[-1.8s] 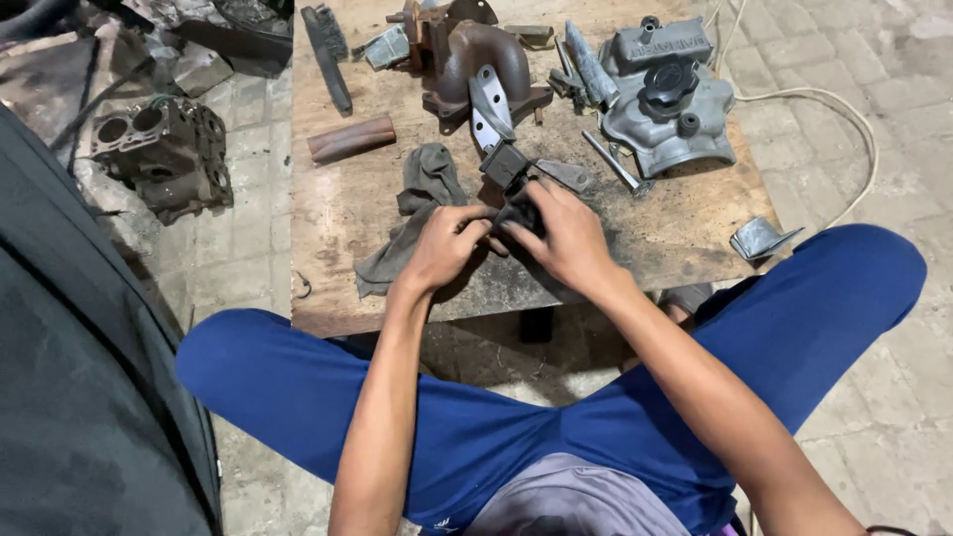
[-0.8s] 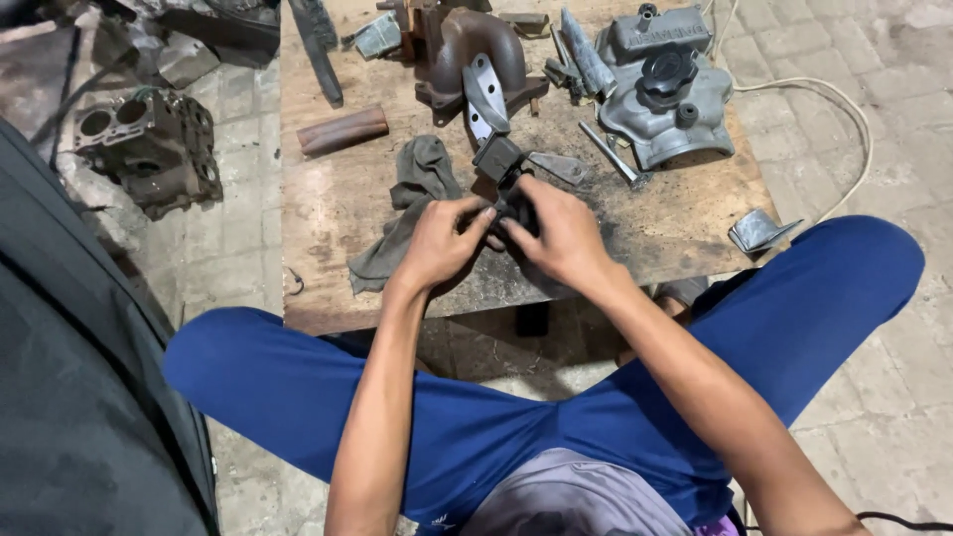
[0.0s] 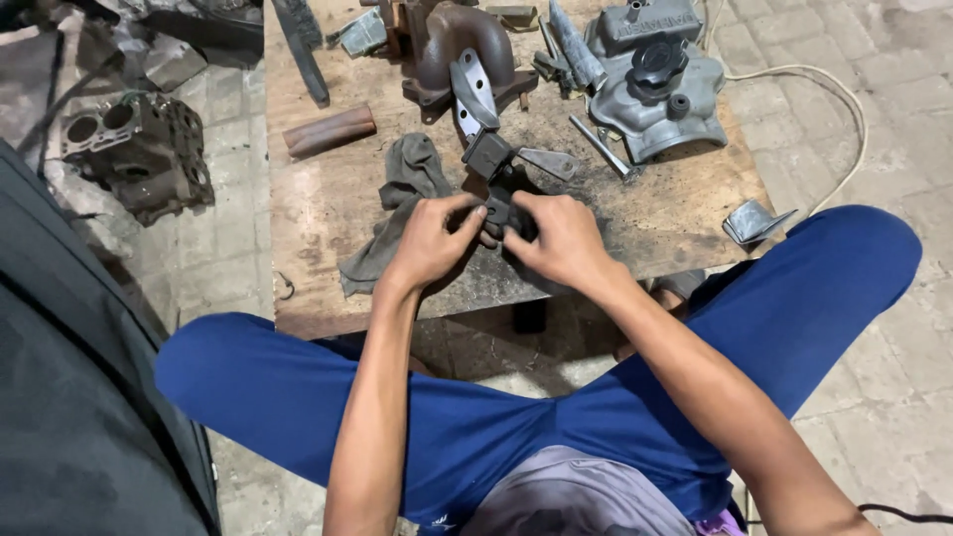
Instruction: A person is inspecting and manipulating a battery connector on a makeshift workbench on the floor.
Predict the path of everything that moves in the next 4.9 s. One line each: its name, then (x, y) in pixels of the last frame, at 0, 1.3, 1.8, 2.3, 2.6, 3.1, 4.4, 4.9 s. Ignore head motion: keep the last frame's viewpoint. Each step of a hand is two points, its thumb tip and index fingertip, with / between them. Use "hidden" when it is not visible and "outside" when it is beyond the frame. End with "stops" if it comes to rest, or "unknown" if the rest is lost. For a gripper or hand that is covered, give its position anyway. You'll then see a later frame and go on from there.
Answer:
small dark scrubbing cloth: (517, 217) (517, 212) (518, 210) (518, 208) (516, 202) (517, 192) stops
right hand: (508, 235)/(524, 224) (498, 225)/(521, 218) (497, 221)/(521, 221) (497, 222)/(522, 219) (499, 219)/(522, 215) (498, 224)/(511, 195) stops

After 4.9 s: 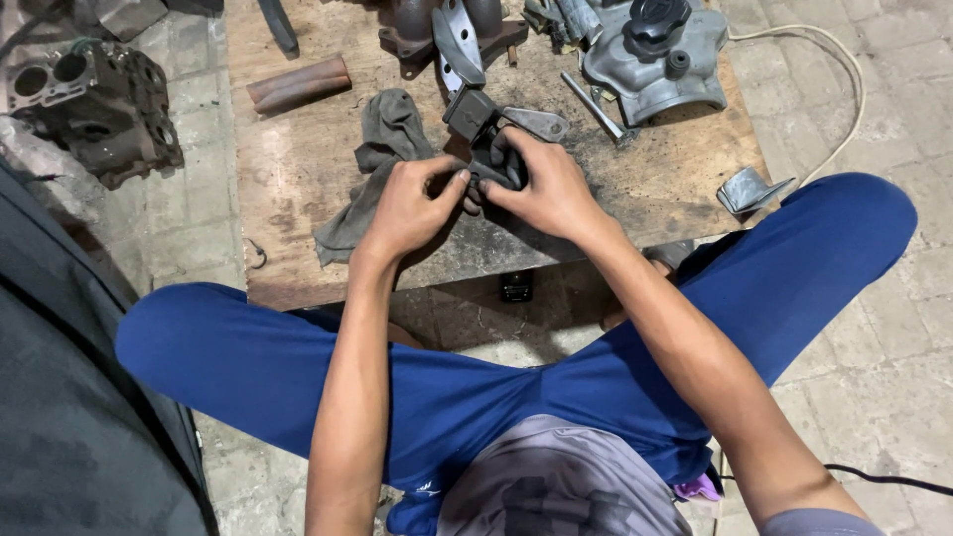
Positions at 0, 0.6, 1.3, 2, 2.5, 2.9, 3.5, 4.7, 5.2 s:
right hand: (484, 190)/(496, 163) (484, 190)/(498, 162) (483, 187)/(498, 160) (482, 188)/(497, 160) (480, 189)/(495, 159) (481, 186)/(496, 159) (482, 191)/(498, 160) (482, 195)/(508, 185) (485, 186)/(501, 178)

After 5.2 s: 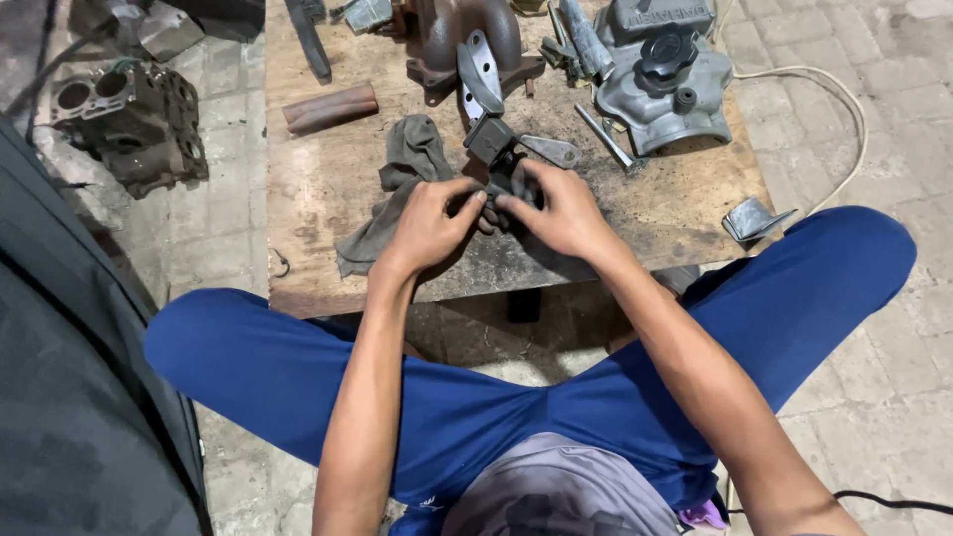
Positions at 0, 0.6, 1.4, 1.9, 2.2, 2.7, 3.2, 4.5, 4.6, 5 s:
right hand: (503, 205)/(518, 198) (501, 212)/(512, 191) (506, 205)/(513, 181) (506, 204)/(520, 190) (516, 205)/(529, 180) (531, 211)/(531, 189) (518, 214)/(521, 194) (502, 209)/(522, 197) (501, 214)/(525, 200) (496, 219)/(514, 184)

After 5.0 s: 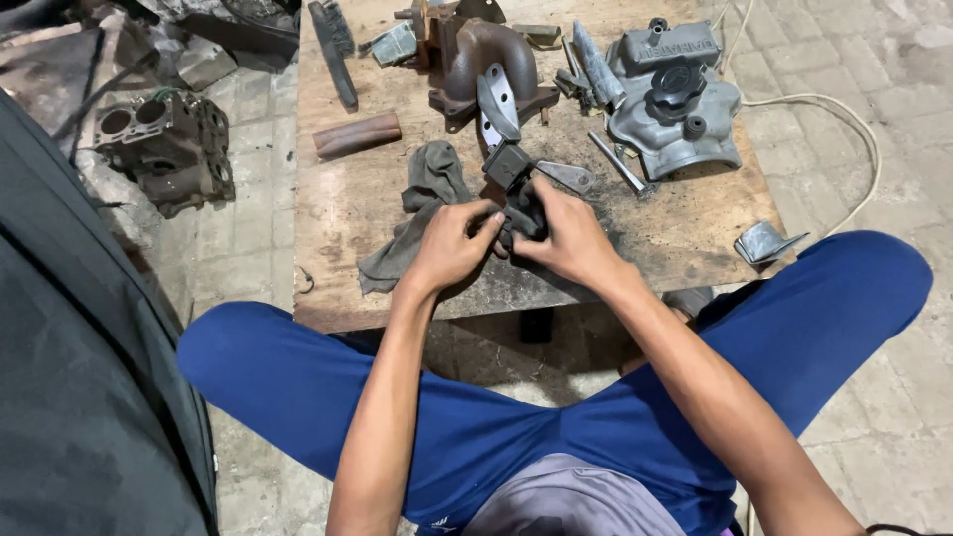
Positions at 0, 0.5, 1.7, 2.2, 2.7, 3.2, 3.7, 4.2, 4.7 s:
small dark scrubbing cloth: (530, 208) (537, 213) (556, 222) (540, 218) (533, 217) stops
right hand: (510, 239)/(528, 205) (522, 232)/(527, 207) (536, 231)/(531, 212) (517, 232)/(526, 208) (514, 237)/(521, 207) (518, 231)/(524, 211) (518, 235)/(524, 209) (522, 223)/(521, 210) (516, 237)/(524, 209)

